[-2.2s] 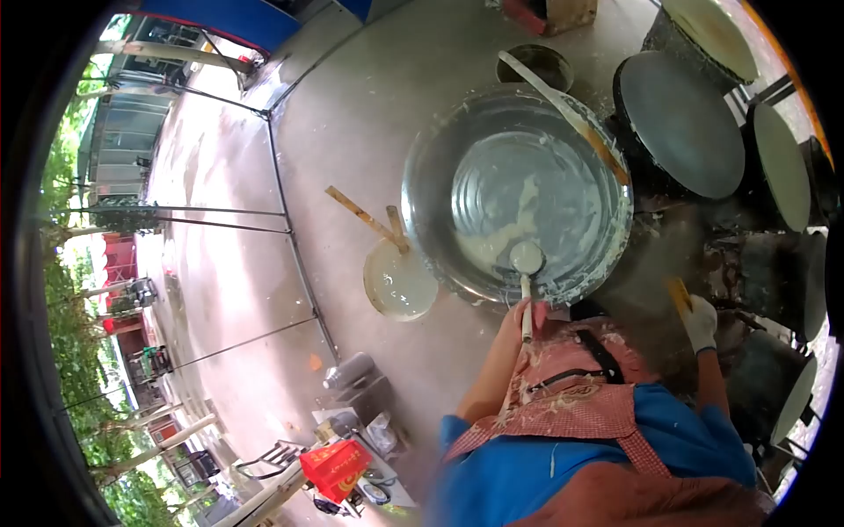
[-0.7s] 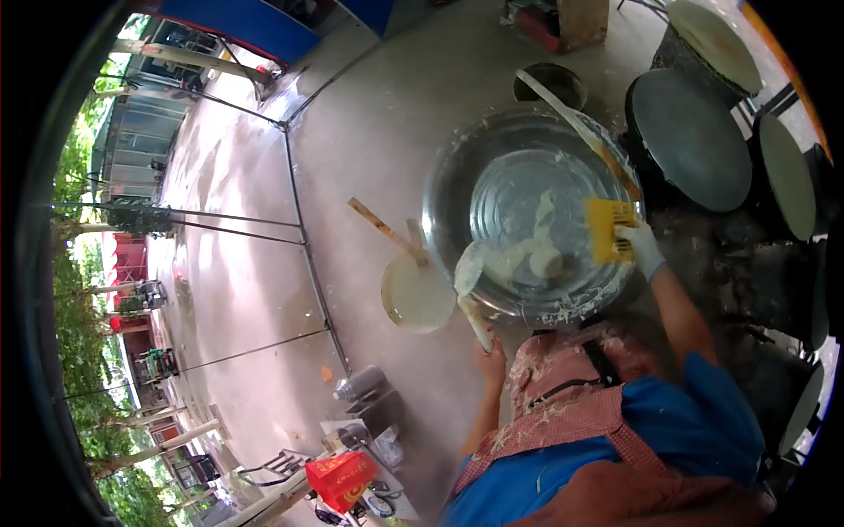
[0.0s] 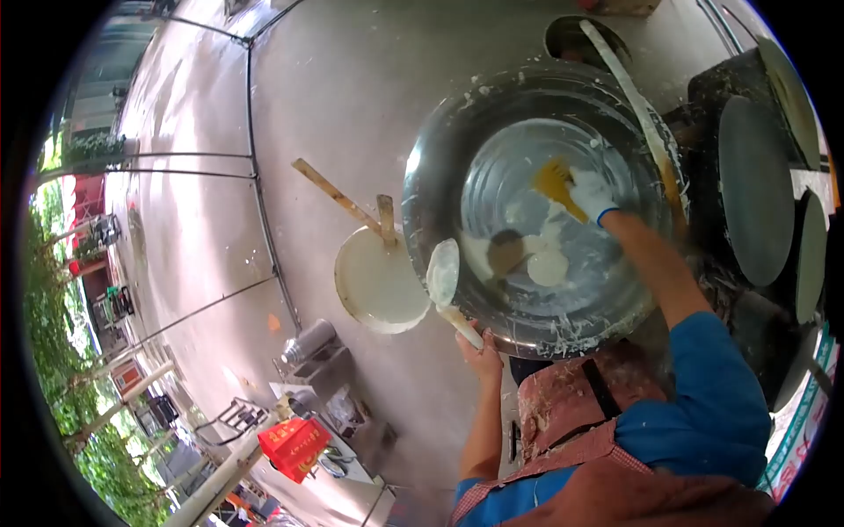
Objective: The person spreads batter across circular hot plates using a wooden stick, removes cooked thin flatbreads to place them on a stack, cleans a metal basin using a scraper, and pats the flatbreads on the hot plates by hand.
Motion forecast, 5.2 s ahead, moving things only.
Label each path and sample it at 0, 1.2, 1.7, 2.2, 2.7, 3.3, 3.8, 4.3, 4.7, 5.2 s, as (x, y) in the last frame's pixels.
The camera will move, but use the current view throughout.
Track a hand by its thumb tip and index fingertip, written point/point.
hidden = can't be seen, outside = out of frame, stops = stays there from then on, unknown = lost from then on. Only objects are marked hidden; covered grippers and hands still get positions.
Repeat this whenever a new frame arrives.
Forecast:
metal ladle with wooden handle: (446, 298) (456, 296) (454, 296) (449, 297) (447, 299) (457, 295) (465, 296) (467, 299) (458, 295) (452, 293)
yellow plastic scraper: (558, 186) (533, 276) (534, 278) (563, 215) (601, 205) (622, 237) (636, 261) (577, 303) (563, 272) (549, 225)
right hand: (568, 186)/(571, 179) (541, 275)/(543, 269) (545, 271)/(544, 267) (569, 217)/(567, 214) (612, 205)/(612, 197) (626, 193)/(630, 192) (620, 239)/(625, 233) (575, 295)/(581, 291) (580, 288)/(582, 284) (565, 249)/(567, 242)

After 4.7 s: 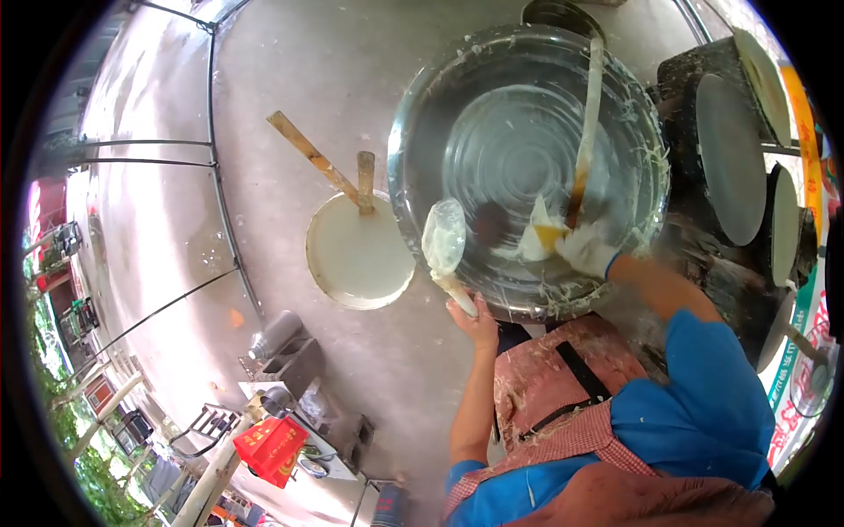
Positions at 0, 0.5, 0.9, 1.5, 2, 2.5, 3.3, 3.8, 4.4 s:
metal ladle with wooden handle: (444, 261) (438, 258) (415, 332) (414, 373) (531, 252) (501, 275) (521, 263) (556, 268) (695, 473)
yellow plastic scraper: (546, 237) (533, 188) (421, 194) (364, 261) (364, 261) (364, 261) (364, 261) (364, 261) hidden
long wooden spreading stick: (588, 132) (588, 132) (588, 132) (597, 102) (677, 267) (667, 301) (681, 309) (671, 317) (759, 335)
left hand: (476, 296)/(463, 292) (478, 296)/(466, 291) (465, 329)/(444, 327) (461, 387)/(449, 378) (522, 288)/(514, 262) (503, 306)/(496, 300) (521, 290)/(516, 288) (554, 286)/(550, 292) (632, 496)/(623, 503)
right hand: (571, 248)/(572, 244) (558, 204)/(559, 199) (436, 210)/(443, 184) (586, 178)/(598, 176) (701, 280)/(704, 270) (688, 291)/(683, 286) (692, 304)/(690, 303) (674, 327)/(677, 321) (729, 356)/(735, 329)

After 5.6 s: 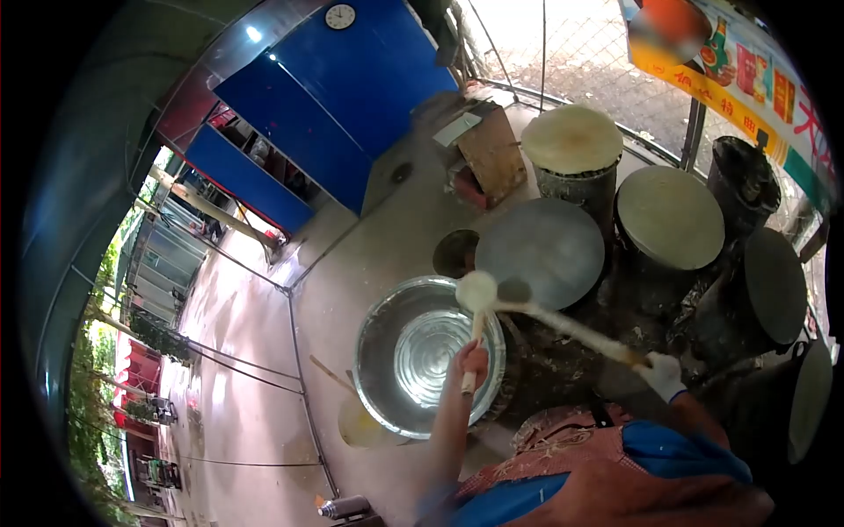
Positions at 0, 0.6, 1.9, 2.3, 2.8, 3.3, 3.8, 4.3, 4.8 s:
metal ladle with wooden handle: (477, 323) (520, 234) (485, 324) (487, 331) (479, 367) (478, 381) (478, 389) (474, 398) (450, 413)
long wooden spreading stick: (575, 329) (590, 228) (576, 227) (543, 226) (542, 251) (545, 223) (519, 228) (522, 247) (592, 290)
left hand: (472, 338)/(468, 347) (516, 266)/(512, 243) (490, 369)/(478, 348) (505, 375)/(485, 361) (503, 402)/(485, 392) (506, 410)/(487, 403) (510, 418)/(490, 412) (509, 427)/(490, 421) (469, 452)/(454, 440)
right hand: (634, 368)/(645, 360) (624, 277)/(624, 269) (588, 250)/(588, 251) (583, 241)/(585, 246) (585, 248)/(588, 251) (581, 235)/(579, 236) (572, 232)/(569, 233) (567, 229)/(565, 232) (634, 336)/(634, 331)

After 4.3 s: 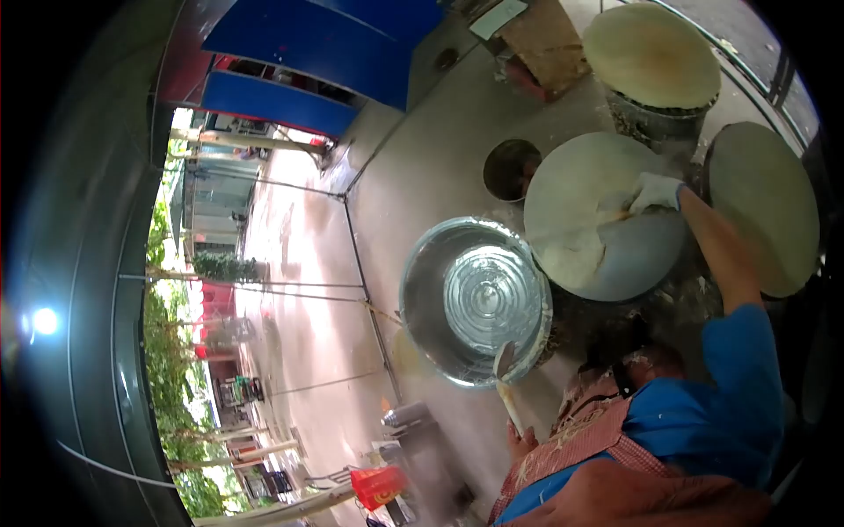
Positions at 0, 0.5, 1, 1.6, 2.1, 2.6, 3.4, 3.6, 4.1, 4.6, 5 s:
metal ladle with wooden handle: (505, 389) (484, 389) (451, 413) (486, 405) (535, 381) (529, 384) (514, 377) (516, 343) (581, 287) (547, 358) (587, 374)
long wooden spreading stick: (580, 227) (656, 301) (606, 317) (664, 273) (649, 269) (670, 209) (645, 215) (663, 224) (634, 280) (611, 303) (712, 271)
left hand: (531, 427)/(516, 414) (496, 431)/(485, 413) (465, 455)/(468, 460) (488, 443)/(490, 451) (525, 427)/(519, 442) (532, 426)/(526, 439) (506, 406)/(519, 391) (512, 371)/(514, 372) (582, 305)/(580, 317) (535, 385)/(526, 406) (568, 400)/(569, 412)
right hand: (642, 214)/(640, 213) (680, 378)/(684, 367) (618, 371)/(626, 362) (672, 334)/(678, 327) (675, 318)/(680, 314) (683, 253)/(681, 250) (680, 270)/(685, 265) (699, 288)/(704, 285) (669, 344)/(674, 342) (650, 387)/(664, 375) (718, 345)/(729, 337)

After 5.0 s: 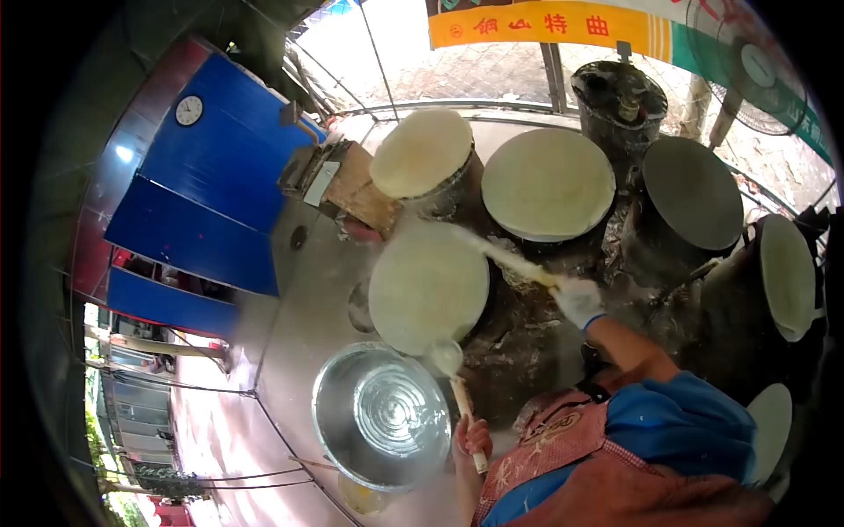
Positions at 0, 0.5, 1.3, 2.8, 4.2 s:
metal ladle with wooden handle: (459, 389) (516, 332) (703, 313) (755, 380) (494, 377)
long wooden spreading stick: (501, 256) (541, 223) (758, 284) hidden (473, 201)
left hand: (462, 419)/(468, 424) (516, 364)/(531, 361) (679, 325)/(679, 336) (746, 384)/(741, 390) (496, 411)/(495, 430)
right hand: (553, 294)/(558, 282) (598, 266)/(606, 264) (782, 331)/(786, 321) unknown

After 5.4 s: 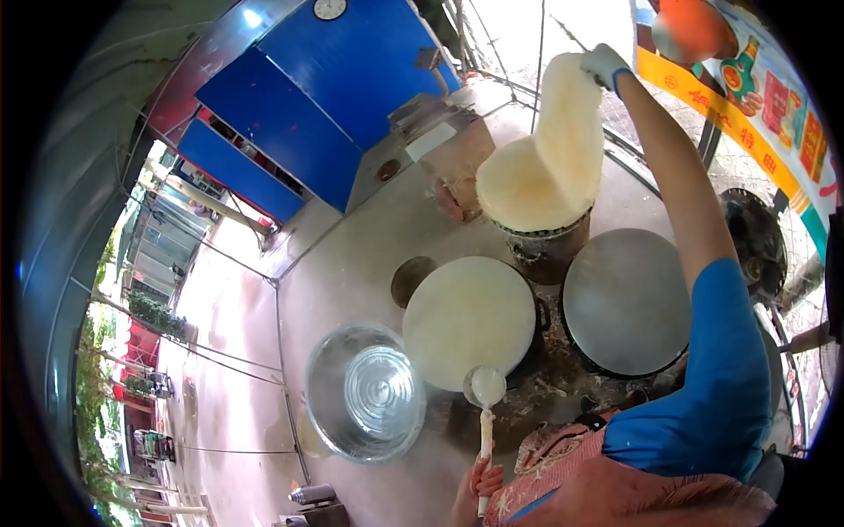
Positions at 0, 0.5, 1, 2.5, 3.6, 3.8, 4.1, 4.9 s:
metal ladle with wooden handle: (487, 422) (489, 426) (491, 400) (578, 272) (493, 410) (494, 415) (490, 422) (462, 425)
long wooden spreading stick: (570, 36) (607, 158) (643, 306) (657, 311) (671, 293) (632, 312) (633, 295) (666, 388)
thin round flatbread: (570, 132) (540, 181) stops
left hand: (488, 462)/(495, 451) (485, 461)/(496, 453) (480, 420)/(468, 436) (566, 317)/(561, 288) (506, 449)/(497, 445) (508, 453)/(498, 449) (506, 460)/(495, 457) (468, 462)/(460, 457)
right hand: (581, 65)/(587, 72) (590, 193)/(588, 200) (669, 372)/(669, 370) (658, 369)/(661, 363) (682, 340)/(679, 336) (673, 346)/(672, 350) (679, 330)/(676, 330) (687, 446)/(685, 439)

